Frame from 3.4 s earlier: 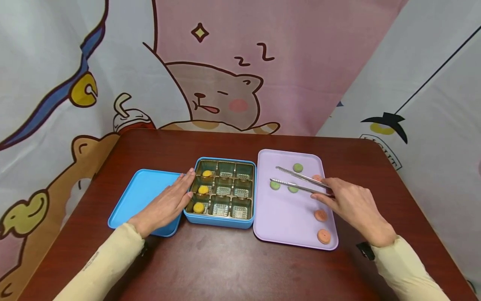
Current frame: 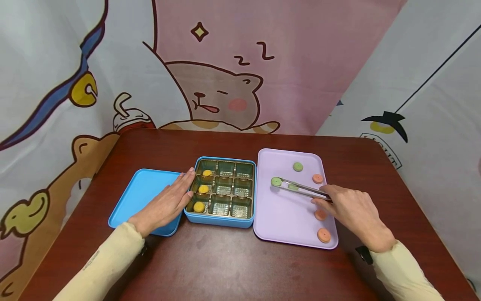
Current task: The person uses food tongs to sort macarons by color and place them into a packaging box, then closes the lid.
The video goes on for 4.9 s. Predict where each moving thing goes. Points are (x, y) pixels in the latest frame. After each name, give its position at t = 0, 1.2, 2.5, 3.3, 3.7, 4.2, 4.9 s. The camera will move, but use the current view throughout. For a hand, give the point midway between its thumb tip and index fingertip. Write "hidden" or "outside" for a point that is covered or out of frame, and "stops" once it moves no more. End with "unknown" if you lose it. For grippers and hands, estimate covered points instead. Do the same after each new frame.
metal food tongs: (307, 191) (298, 194) (274, 199) (258, 203) (254, 203) stops
green macaron: (277, 181) (266, 184) (239, 193) (224, 201) (220, 203) stops
right hand: (324, 201) (319, 205) (292, 206) (277, 208) (271, 207) stops

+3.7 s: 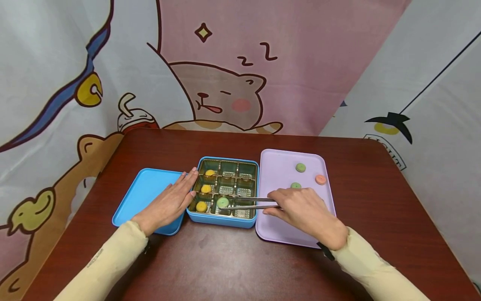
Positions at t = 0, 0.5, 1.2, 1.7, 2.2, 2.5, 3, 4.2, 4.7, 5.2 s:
metal food tongs: (256, 203) (254, 202) (254, 204) (258, 201) (293, 188) (306, 189) (321, 192) (326, 196) stops
right hand: (274, 207) (271, 205) (270, 208) (279, 204) (309, 198) (324, 198) (339, 203) (345, 205) stops

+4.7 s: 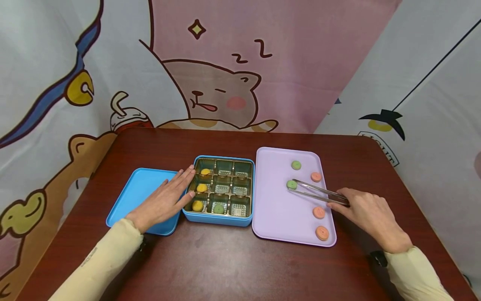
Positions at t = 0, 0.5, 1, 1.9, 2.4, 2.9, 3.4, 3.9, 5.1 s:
metal food tongs: (322, 193) (322, 194) (322, 194) (316, 189) (303, 185) (288, 182) (270, 184) (261, 184) (252, 183)
green macaron: (292, 184) (291, 185) (292, 185) (284, 178) (271, 175) (254, 173) (237, 179) (229, 181) (222, 183)
right hand: (340, 203) (339, 203) (339, 203) (333, 200) (323, 195) (307, 191) (289, 190) (280, 191) (270, 188)

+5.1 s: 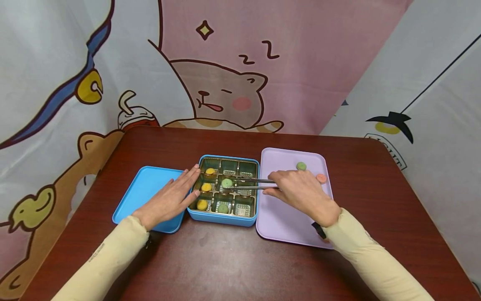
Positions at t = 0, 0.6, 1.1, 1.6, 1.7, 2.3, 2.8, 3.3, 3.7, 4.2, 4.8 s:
metal food tongs: (257, 184) (256, 183) (265, 182) (294, 176) (300, 176) (319, 178) (326, 178) (329, 175) (326, 178) stops
right hand: (275, 189) (275, 189) (284, 190) (313, 187) (320, 186) (337, 189) (343, 185) (347, 184) (344, 186) stops

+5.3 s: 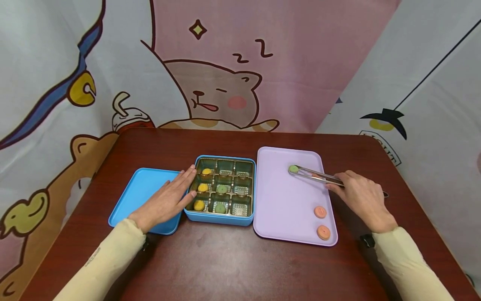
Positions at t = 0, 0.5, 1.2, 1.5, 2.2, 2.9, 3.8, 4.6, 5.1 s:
metal food tongs: (321, 176) (318, 177) (302, 174) (296, 172) (278, 170) (265, 169) (254, 169) (254, 168) (274, 166)
green macaron: (294, 169) (289, 168) (272, 166) (266, 164) (247, 164) (235, 165) (225, 168) (225, 173) (225, 173)
right hand: (338, 185) (336, 185) (319, 182) (315, 181) (297, 176) (282, 174) (269, 173) (271, 173) (293, 172)

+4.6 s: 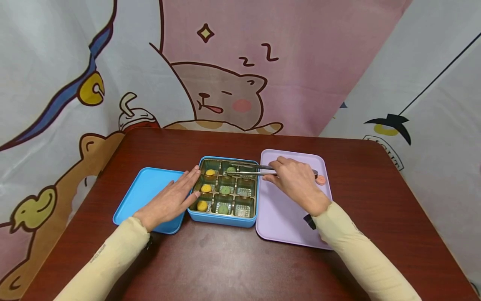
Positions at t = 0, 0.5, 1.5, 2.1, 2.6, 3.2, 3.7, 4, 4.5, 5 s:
metal food tongs: (258, 170) (278, 168) (331, 179) (344, 186) (349, 189) (348, 191) (348, 190) (348, 191) (342, 196) (342, 196)
pink macaron: (321, 180) (321, 180) (321, 180) (321, 180) (321, 180) (321, 179) (321, 179) (320, 179) (313, 185) (313, 185)
right hand: (274, 175) (296, 174) (349, 190) (362, 196) (368, 201) (368, 201) (367, 202) (365, 202) (361, 207) (361, 206)

